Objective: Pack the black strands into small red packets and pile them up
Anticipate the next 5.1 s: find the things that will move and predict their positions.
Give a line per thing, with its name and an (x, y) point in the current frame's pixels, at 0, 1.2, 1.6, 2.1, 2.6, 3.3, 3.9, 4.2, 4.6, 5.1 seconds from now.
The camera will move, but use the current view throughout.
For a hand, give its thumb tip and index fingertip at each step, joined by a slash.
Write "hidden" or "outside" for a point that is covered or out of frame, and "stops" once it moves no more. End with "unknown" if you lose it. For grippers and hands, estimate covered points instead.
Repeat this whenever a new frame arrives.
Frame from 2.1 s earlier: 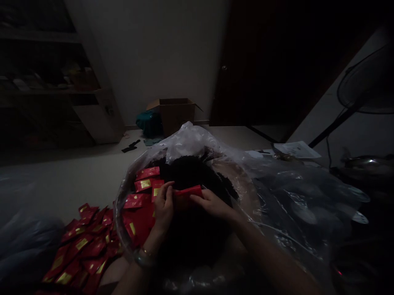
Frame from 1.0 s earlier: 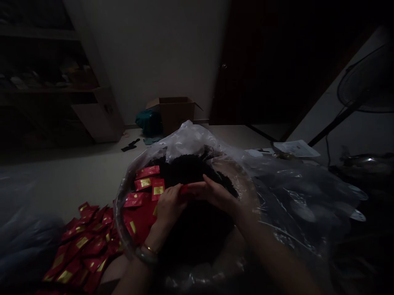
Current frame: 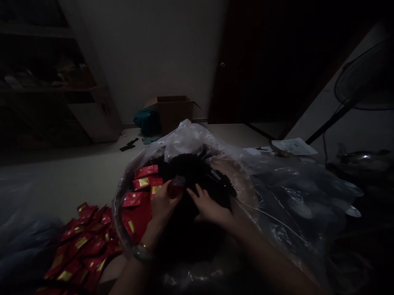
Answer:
small red packet with gold label: (176, 188) (175, 188) (175, 187) (176, 187) (177, 188) (178, 188) (180, 191) (185, 194) (184, 194) (179, 191)
pinch of black strands: hidden hidden hidden hidden (198, 192) (202, 187) (206, 182) (200, 182) (192, 180) hidden
left hand: (180, 192)/(173, 181) (180, 191)/(173, 181) (180, 191)/(172, 181) (180, 191)/(173, 181) (181, 192)/(174, 182) (181, 192)/(175, 181) (183, 194)/(178, 183) (188, 197)/(184, 186) (188, 198)/(184, 186) (184, 194)/(179, 183)
right hand: (202, 221)/(192, 188) (209, 195)/(202, 176) (210, 199)/(201, 174) (204, 210)/(195, 177) (201, 199)/(192, 188) (195, 216)/(185, 186) (202, 186)/(198, 181) (199, 185)/(195, 179) (200, 181)/(195, 168) (200, 200)/(193, 194)

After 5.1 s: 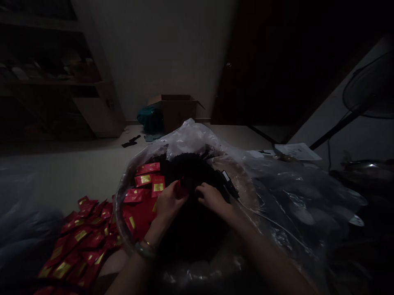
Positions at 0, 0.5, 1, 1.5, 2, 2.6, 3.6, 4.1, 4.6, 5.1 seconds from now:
small red packet with gold label: (180, 190) (181, 189) (181, 190) (185, 191) (194, 190) (192, 192) (195, 198) (197, 199) (193, 202) (193, 201)
pinch of black strands: hidden hidden (205, 184) (194, 181) hidden hidden hidden hidden hidden hidden
left hand: (186, 193)/(181, 182) (185, 193)/(179, 181) (187, 194)/(182, 182) (188, 197)/(183, 182) (197, 205)/(194, 192) (198, 205)/(196, 196) (201, 212)/(200, 200) (200, 214)/(199, 203) (202, 215)/(200, 205) (199, 210)/(196, 201)
right hand: (201, 200)/(194, 194) (194, 216)/(182, 196) (205, 187)/(199, 181) (195, 191)/(190, 177) (202, 183)/(200, 181) (202, 183)/(201, 179) (205, 201)/(203, 194) (203, 208)/(206, 199) (201, 204)/(200, 204) (199, 205)/(197, 208)

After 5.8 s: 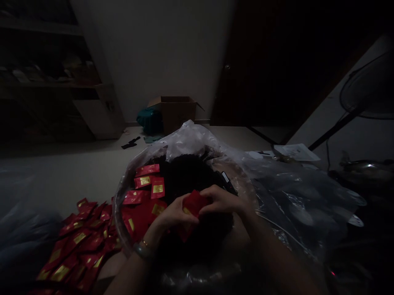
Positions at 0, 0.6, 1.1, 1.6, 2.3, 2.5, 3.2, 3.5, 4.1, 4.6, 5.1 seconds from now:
small red packet with gold label: (192, 209) (189, 196) (188, 207) (188, 203) (186, 206) (183, 202) (184, 202) (185, 204) stops
black corded handheld heat sealer: (228, 183) (228, 183) (228, 183) (228, 183) (228, 183) (220, 177) (225, 171) (199, 191) (194, 193) stops
left hand: (200, 224)/(200, 200) (198, 207)/(191, 192) (188, 190)/(185, 193) (196, 200)/(195, 195) (196, 201)/(194, 197) (195, 200)/(189, 195) (197, 201)/(191, 197) (197, 203)/(194, 200) (199, 207)/(195, 202) (199, 206)/(195, 204) (199, 207)/(194, 206)
right hand: (197, 217)/(197, 210) (202, 193)/(201, 185) (192, 191)/(193, 190) (192, 187)/(196, 190) (189, 192)/(191, 196) (208, 177)/(205, 174) (219, 171)/(219, 166) (197, 199)/(194, 191) (196, 197)/(195, 197) (198, 199)/(193, 194) (196, 196)/(193, 193)

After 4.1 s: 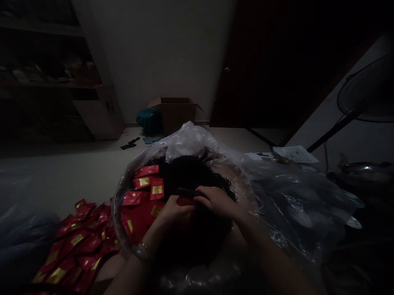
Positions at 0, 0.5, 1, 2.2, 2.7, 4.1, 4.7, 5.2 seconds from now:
small red packet with gold label: (185, 208) (185, 208) (185, 208) (183, 218) (182, 217) (190, 216) (122, 158) hidden
small red packet with gold label: (157, 188) (157, 188) (157, 188) (157, 188) (157, 188) (157, 188) (157, 189) (163, 173)
black corded handheld heat sealer: (193, 194) (195, 195) (194, 193) (193, 196) (192, 194) hidden (209, 207) (204, 197)
left hand: (198, 208)/(194, 203) (198, 207)/(194, 206) (198, 209)/(193, 207) (188, 192)/(189, 194) (190, 194)/(189, 188) (187, 193)/(189, 198) (154, 193)/(150, 188) (163, 185)/(164, 180)
right hand: (195, 198)/(194, 198) (197, 200)/(192, 195) (195, 197)/(193, 194) (192, 199)/(190, 200) (192, 197)/(190, 201) (191, 195)/(192, 199) (204, 190)/(197, 176) (196, 207)/(193, 209)

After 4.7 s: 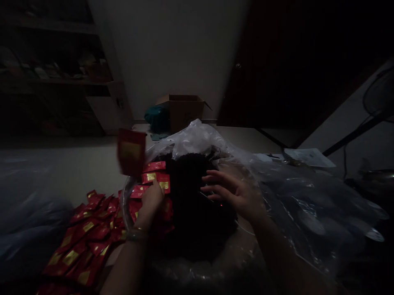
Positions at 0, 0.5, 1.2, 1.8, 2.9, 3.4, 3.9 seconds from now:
small red packet with gold label: (164, 184) (171, 169) (197, 190) (196, 187) (192, 193) stops
black corded handheld heat sealer: (217, 205) (210, 195) hidden hidden (223, 190) stops
left hand: (161, 188)/(157, 183) (170, 181)/(171, 176) (191, 201)/(193, 198) (189, 194)/(190, 184) (179, 180)/(179, 174) (186, 187)/(184, 175) (195, 200)/(196, 187)
right hand: (213, 188)/(206, 173) (202, 205)/(199, 207) (205, 184)/(198, 170) (203, 185)/(202, 191) (193, 189)/(188, 193) (198, 184)/(188, 190) (202, 181)/(190, 198)

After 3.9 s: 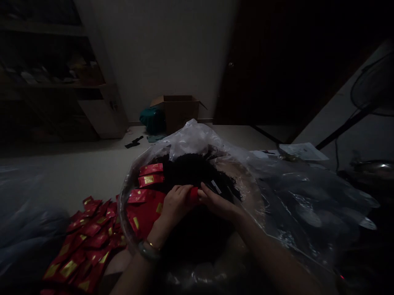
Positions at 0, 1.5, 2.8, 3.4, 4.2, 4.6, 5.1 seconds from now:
small red packet with gold label: (193, 195) (177, 184) stops
pinch of black strands: hidden hidden (201, 186) (186, 175) hidden hidden hidden
left hand: (194, 201)/(194, 188) (183, 186)/(175, 178) (185, 189)/(179, 178) (186, 190)/(180, 178) (184, 186)/(174, 171) (185, 187)/(176, 172) (185, 187)/(177, 172)
right hand: (200, 182)/(188, 200) (189, 198)/(194, 171) (203, 189)/(196, 185) (188, 180)/(181, 171) (219, 236)/(204, 199) (201, 193)/(204, 171) (209, 210)/(211, 181)

